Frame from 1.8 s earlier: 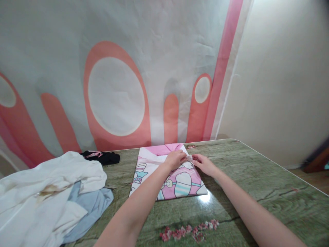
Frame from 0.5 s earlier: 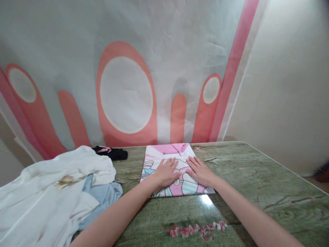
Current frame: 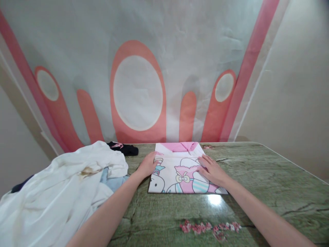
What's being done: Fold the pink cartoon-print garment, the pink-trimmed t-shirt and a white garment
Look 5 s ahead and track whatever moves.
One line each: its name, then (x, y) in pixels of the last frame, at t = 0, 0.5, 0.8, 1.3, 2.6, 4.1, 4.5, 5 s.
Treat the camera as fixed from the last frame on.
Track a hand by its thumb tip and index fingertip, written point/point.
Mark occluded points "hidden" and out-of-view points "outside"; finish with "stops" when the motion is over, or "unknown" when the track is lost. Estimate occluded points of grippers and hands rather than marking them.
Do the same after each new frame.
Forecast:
pink and white cartoon-print t-shirt: (182, 168) (182, 169) (183, 170) (183, 170) (181, 169) (184, 182) stops
left hand: (158, 161)/(159, 154) (154, 157)/(154, 155) (155, 155)/(156, 155) (153, 158)/(155, 155) (171, 172)/(169, 159) (209, 176)/(208, 171) (202, 167)/(201, 168) (193, 168)/(195, 168)
right hand: (200, 169)/(199, 159) (202, 166)/(201, 159) (202, 167)/(201, 160) (202, 167)/(201, 160) (193, 179)/(191, 164) (214, 169)/(208, 164) (216, 170)/(215, 172) (213, 174)/(212, 173)

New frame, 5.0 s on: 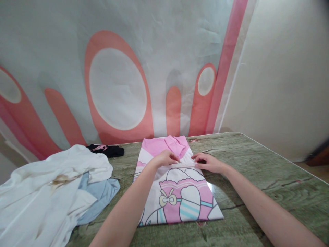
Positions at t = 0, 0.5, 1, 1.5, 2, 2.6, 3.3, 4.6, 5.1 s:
left hand: (178, 163)/(180, 163) (181, 167)/(182, 166) (181, 168)/(184, 167) (178, 169)/(180, 167) (177, 170)/(180, 169) (176, 169)/(177, 170) (216, 195)/(202, 171) (162, 177)/(161, 163) unknown
right hand: (196, 167)/(196, 166) (199, 171)/(196, 169) (197, 170)/(195, 167) (200, 174)/(196, 171) (196, 170)/(194, 168) (195, 165)/(197, 166) (196, 163)/(194, 162) (184, 163)/(180, 157) (174, 147)/(174, 149)

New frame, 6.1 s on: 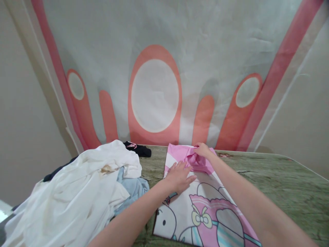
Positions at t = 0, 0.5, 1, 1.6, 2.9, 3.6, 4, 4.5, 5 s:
left hand: (195, 177)/(192, 169) (190, 169)/(191, 168) (192, 170)/(193, 171) (192, 170)/(192, 171) (193, 169)/(192, 172) (189, 161)/(186, 159) (174, 151)/(170, 144) (183, 146)/(180, 145) (184, 150)/(185, 146)
right hand: (195, 150)/(195, 147) (193, 150)/(194, 149) (195, 150)/(194, 148) (189, 144)/(187, 141) (195, 171)/(194, 161) (208, 151)/(211, 149) unknown

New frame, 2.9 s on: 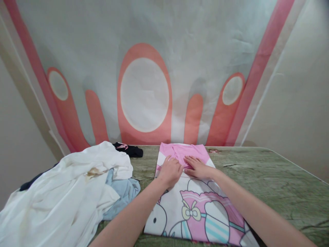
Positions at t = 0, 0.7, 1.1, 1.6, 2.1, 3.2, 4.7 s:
pink and white cartoon-print t-shirt: (192, 191) (190, 189) (189, 189) (189, 188) (192, 185) (199, 208) (197, 207)
left hand: (183, 167)/(182, 170) (181, 159)/(178, 158) (166, 150)/(162, 143) (174, 145)/(172, 144) (173, 148)/(175, 144) (164, 206)/(168, 213) (183, 190)/(182, 175)
right hand: (186, 169)/(185, 158) (199, 149)/(202, 146) unknown

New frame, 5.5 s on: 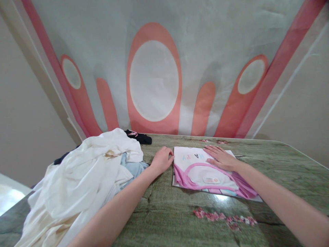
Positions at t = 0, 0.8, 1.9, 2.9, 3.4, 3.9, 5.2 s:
pink and white cartoon-print t-shirt: (209, 170) (212, 166) (211, 166) (214, 167) (231, 182) (230, 187) (210, 193)
left hand: (174, 157)/(173, 156) (179, 169)/(179, 162) (174, 169)/(178, 165) (172, 156)/(180, 151) (191, 170)/(193, 161) (187, 173)/(186, 172) (180, 161)/(178, 160)
right hand: (209, 161)/(203, 150) (217, 164)/(213, 154) (221, 171)/(217, 162) (235, 163)/(229, 160) (228, 189)/(244, 201) (233, 162)/(233, 154) (189, 155)/(188, 155)

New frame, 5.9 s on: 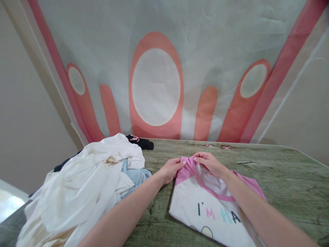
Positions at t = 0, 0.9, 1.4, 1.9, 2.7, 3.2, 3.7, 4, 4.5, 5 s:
pink and white cartoon-print t-shirt: (215, 203) (215, 203) (216, 203) (215, 204) (215, 202) (221, 203) (221, 196) stops
left hand: (188, 163)/(190, 163) (185, 160)/(188, 161) (186, 158)/(186, 161) (185, 167)/(186, 160) (195, 183)/(196, 165) (210, 197)/(213, 180) (194, 172)/(198, 164) (190, 160)/(190, 157) (194, 161)/(194, 162) (192, 158)/(194, 156)
right hand: (194, 159)/(193, 161) (199, 170)/(194, 169) (202, 169)/(199, 171) (202, 173)/(204, 173) (204, 157)/(202, 155) (230, 195)/(229, 178) (233, 181)/(227, 166) (251, 169)/(247, 168) (245, 171)/(244, 168) (246, 169)/(243, 164)

